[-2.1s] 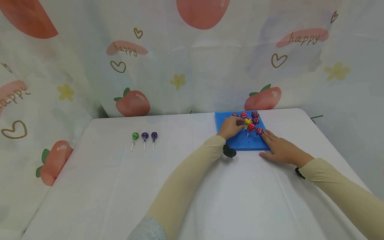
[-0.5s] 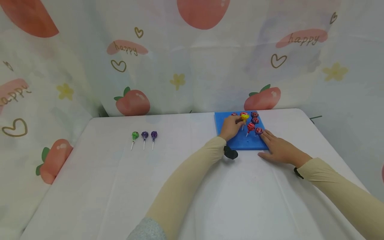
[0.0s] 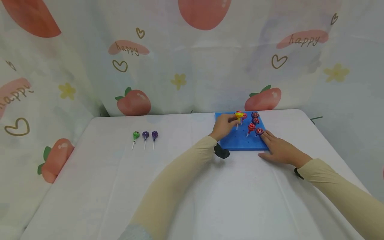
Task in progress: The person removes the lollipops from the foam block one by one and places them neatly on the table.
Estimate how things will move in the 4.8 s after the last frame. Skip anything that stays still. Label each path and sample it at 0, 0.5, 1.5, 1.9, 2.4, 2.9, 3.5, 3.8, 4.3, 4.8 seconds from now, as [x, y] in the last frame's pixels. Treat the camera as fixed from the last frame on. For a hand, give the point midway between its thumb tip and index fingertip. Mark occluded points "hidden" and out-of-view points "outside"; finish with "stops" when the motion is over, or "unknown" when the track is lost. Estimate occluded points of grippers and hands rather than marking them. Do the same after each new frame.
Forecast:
yellow lollipop: [239, 116] [223, 119] [178, 126] [168, 128] [166, 135] stops
left hand: [246, 120] [229, 123] [187, 132] [177, 135] [171, 139] [170, 138] [172, 140] stops

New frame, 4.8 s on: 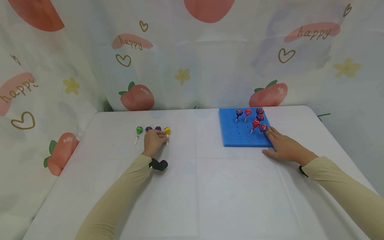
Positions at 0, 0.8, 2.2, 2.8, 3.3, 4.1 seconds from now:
left hand: [174, 137] [171, 133] [237, 115] [244, 112] [246, 115] [246, 111]

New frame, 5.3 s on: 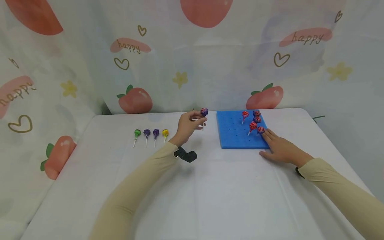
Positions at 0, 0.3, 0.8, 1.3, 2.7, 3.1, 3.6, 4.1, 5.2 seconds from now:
purple lollipop: [204, 113] [188, 117] [157, 128] [132, 143] [129, 152] stops
left hand: [212, 118] [197, 123] [167, 135] [141, 149] [135, 158] stops

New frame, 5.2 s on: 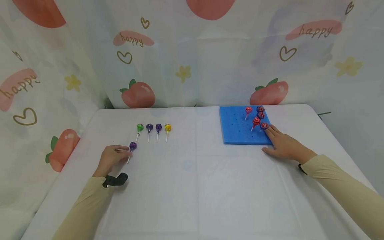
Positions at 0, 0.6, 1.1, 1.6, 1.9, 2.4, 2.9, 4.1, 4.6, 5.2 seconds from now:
red lollipop: [256, 122] [256, 122] [256, 122] [256, 122] [256, 122] [256, 122] [257, 123] [254, 121] [250, 116] [235, 115]
left hand: [137, 152] [134, 135] [166, 119] [215, 111] [239, 110] [255, 116] [262, 121] [261, 122] [256, 118] [242, 119]

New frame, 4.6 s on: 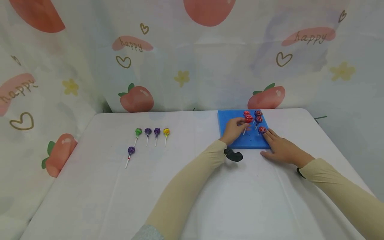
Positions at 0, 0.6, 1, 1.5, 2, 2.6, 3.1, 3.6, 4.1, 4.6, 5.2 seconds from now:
red lollipop: [248, 119] [234, 118] [219, 121] [194, 127] [166, 132] [147, 143] [143, 148] stops
left hand: [254, 122] [240, 123] [226, 126] [201, 132] [173, 137] [155, 148] [150, 153] [149, 154] stops

